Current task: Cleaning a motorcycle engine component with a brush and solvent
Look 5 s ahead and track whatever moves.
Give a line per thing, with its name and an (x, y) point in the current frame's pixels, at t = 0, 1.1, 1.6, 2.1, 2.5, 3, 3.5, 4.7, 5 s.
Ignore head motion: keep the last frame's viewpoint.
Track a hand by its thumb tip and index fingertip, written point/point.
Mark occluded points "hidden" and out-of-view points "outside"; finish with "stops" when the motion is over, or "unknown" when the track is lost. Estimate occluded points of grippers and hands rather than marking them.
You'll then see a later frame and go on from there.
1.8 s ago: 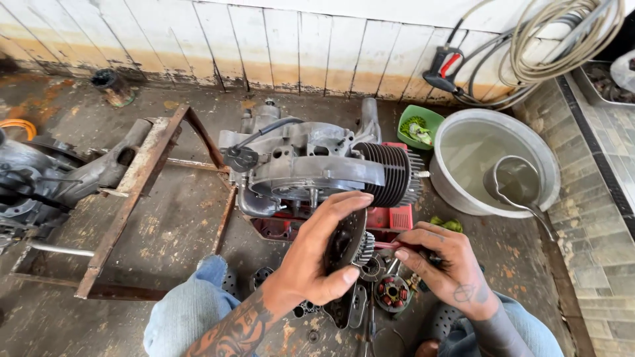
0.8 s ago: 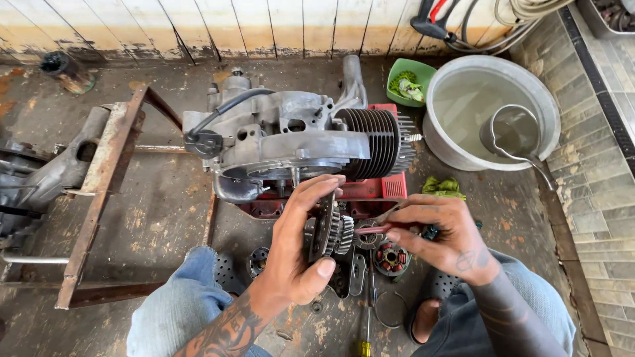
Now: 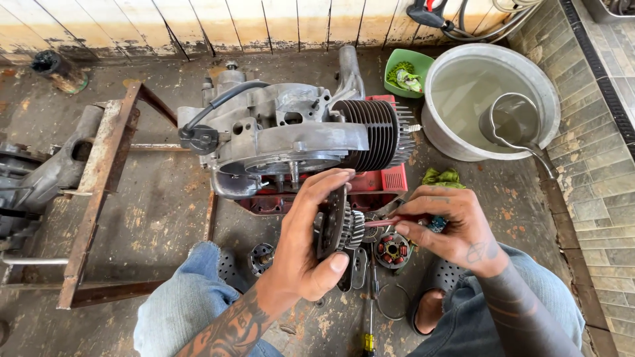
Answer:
metal clutch gear with round plate: (341, 224) (348, 232) (357, 250) (349, 244) (348, 250) (354, 255) (352, 246) (356, 259) (349, 243)
red toothbrush: (387, 222) (405, 190) (402, 213) (396, 219) (394, 215) (392, 220) (390, 214) (384, 232) (385, 233)
left hand: (348, 256)/(349, 177) (333, 237)/(365, 189) (342, 257)/(383, 211) (331, 241)/(380, 209) (330, 246)/(383, 212) (345, 236)/(388, 216) (342, 222)/(379, 210) (356, 222)/(370, 252) (340, 216)/(367, 217)
right hand: (400, 232)/(399, 218) (424, 207)/(413, 191) (413, 219)/(409, 200) (407, 224)/(404, 207) (405, 223)/(402, 204) (404, 229)/(400, 207) (401, 219)/(400, 203) (398, 237)/(394, 217) (400, 234)/(397, 213)

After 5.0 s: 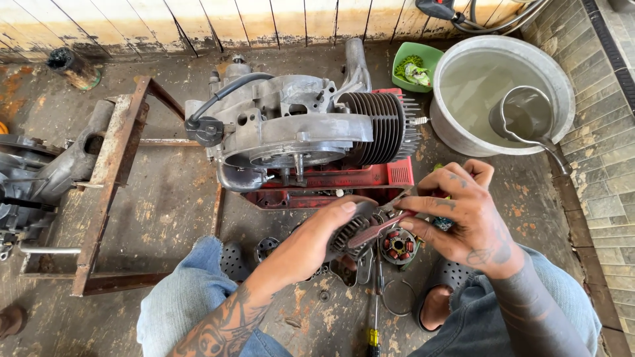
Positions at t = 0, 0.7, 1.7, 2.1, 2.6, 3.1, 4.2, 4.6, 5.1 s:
metal clutch gear with round plate: (351, 234) (319, 205) (320, 203) stops
red toothbrush: (387, 224) (362, 222) (361, 220) (359, 210) (358, 211) (364, 212) (373, 210) (365, 222) (372, 211)
left hand: (343, 207)/(369, 209) (289, 180)/(317, 182) (288, 172)/(313, 179) (286, 173)/(321, 180) (290, 187)/(291, 176) (299, 191)/(285, 173) (303, 193)/(287, 170) (302, 193)/(289, 170) (274, 175)/(309, 168)
right hand: (402, 225)/(399, 205) (371, 242)/(369, 233) (376, 225)/(380, 225) (376, 219)/(382, 218) (378, 222)/(379, 217) (382, 224)/(382, 218) (387, 224)/(385, 220) (385, 229)/(386, 226) (387, 215)/(393, 215)

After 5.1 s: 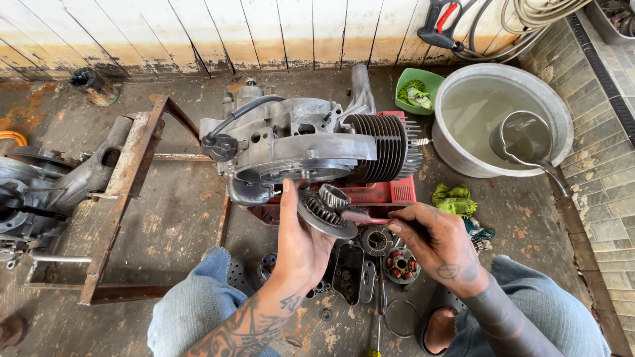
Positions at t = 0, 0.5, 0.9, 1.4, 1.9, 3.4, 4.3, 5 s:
metal clutch gear with round plate: (326, 209) (325, 207) (331, 211) (328, 212) (329, 215) (333, 222) (340, 232) (370, 254)
red toothbrush: (376, 221) (374, 220) (373, 224) (374, 217) (378, 223) (383, 228) (415, 215) (400, 241)
left hand: (284, 185)/(317, 179) (288, 182)/(311, 182) (295, 182)/(326, 187) (302, 182)/(352, 185) (304, 182)/(348, 194) (291, 179)/(361, 203) (308, 193)/(368, 198) (365, 257)/(388, 215)
right hand: (391, 225)/(396, 226) (389, 223)/(395, 227) (387, 225)/(391, 228) (391, 226)/(392, 218) (394, 225)/(399, 223) (400, 223)/(395, 218) (426, 219)/(421, 213) (411, 243)/(410, 228)

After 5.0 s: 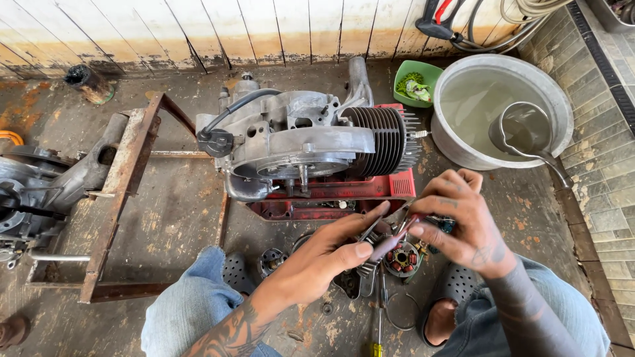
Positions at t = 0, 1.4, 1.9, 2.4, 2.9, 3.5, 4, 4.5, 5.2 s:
metal clutch gear with round plate: (369, 248) (372, 256) (372, 251) (374, 250) (372, 247) (375, 241) (368, 235) (345, 229) (327, 217)
red toothbrush: (400, 234) (402, 235) (402, 243) (401, 239) (399, 235) (400, 233) (402, 212) (379, 223) (353, 222)
left hand: (365, 251)/(387, 208) (363, 270)/(395, 219) (365, 262)/(397, 217) (367, 261)/(397, 216) (366, 256)/(396, 212) (365, 245)/(393, 205) (359, 238)/(378, 195) (323, 208)/(357, 183) (299, 203)/(335, 181)
right hand: (411, 236)/(409, 221) (410, 231)/(409, 225) (410, 239)/(412, 230) (412, 237)/(415, 223) (411, 232)/(414, 221) (411, 230)/(415, 218) (410, 217)/(414, 209) (386, 219)/(390, 211) (363, 223)/(369, 205)

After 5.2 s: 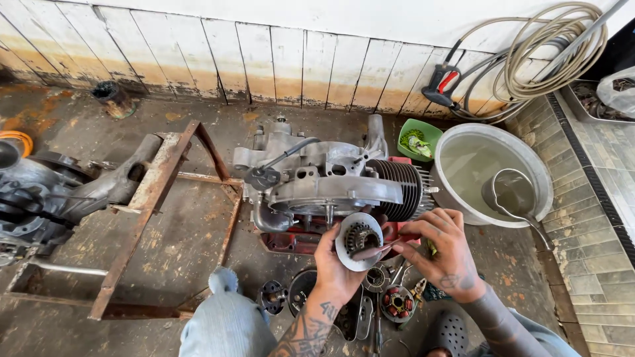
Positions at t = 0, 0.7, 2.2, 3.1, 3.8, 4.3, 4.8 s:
metal clutch gear with round plate: (359, 241) (341, 243) (384, 220) (355, 193) (353, 204) (360, 212) (372, 222)
red toothbrush: (385, 247) (364, 223) (430, 205) (422, 179) (425, 188) (408, 212) (414, 214)
left hand: (337, 225)/(367, 209) (314, 232)/(334, 226) (355, 197)/(404, 188) (322, 174)/(375, 153) (319, 187)/(369, 164) (335, 203)/(384, 171) (354, 221)/(395, 188)
right hand: (394, 248)/(400, 233) (380, 225)/(386, 214) (436, 216)/(444, 203) (436, 193)/(444, 180) (438, 200)/(447, 192) (431, 215)/(438, 206) (432, 223)/(436, 215)

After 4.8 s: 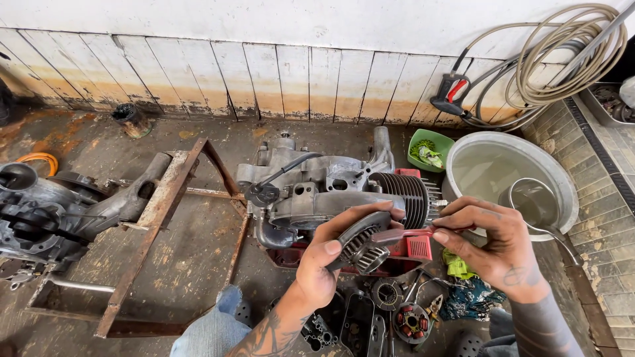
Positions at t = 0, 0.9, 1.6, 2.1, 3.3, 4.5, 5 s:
metal clutch gear with round plate: (361, 244) (362, 242) (362, 243) (358, 245) (347, 235) (345, 227) (339, 226)
red toothbrush: (415, 233) (410, 227) (411, 227) (416, 227) (414, 227) (392, 242) (374, 249)
left hand: (338, 244)/(389, 206) (340, 251)/(386, 206) (350, 261)/(383, 207) (334, 250)/(385, 208) (312, 226)/(373, 194) (312, 209)/(344, 177) (324, 242)/(317, 179)
right hand: (436, 243)/(439, 234) (436, 230)/(442, 216) (443, 237)/(444, 227) (442, 238)/(444, 232) (439, 236)/(444, 226) (414, 248)/(420, 232) (393, 271)/(396, 263)

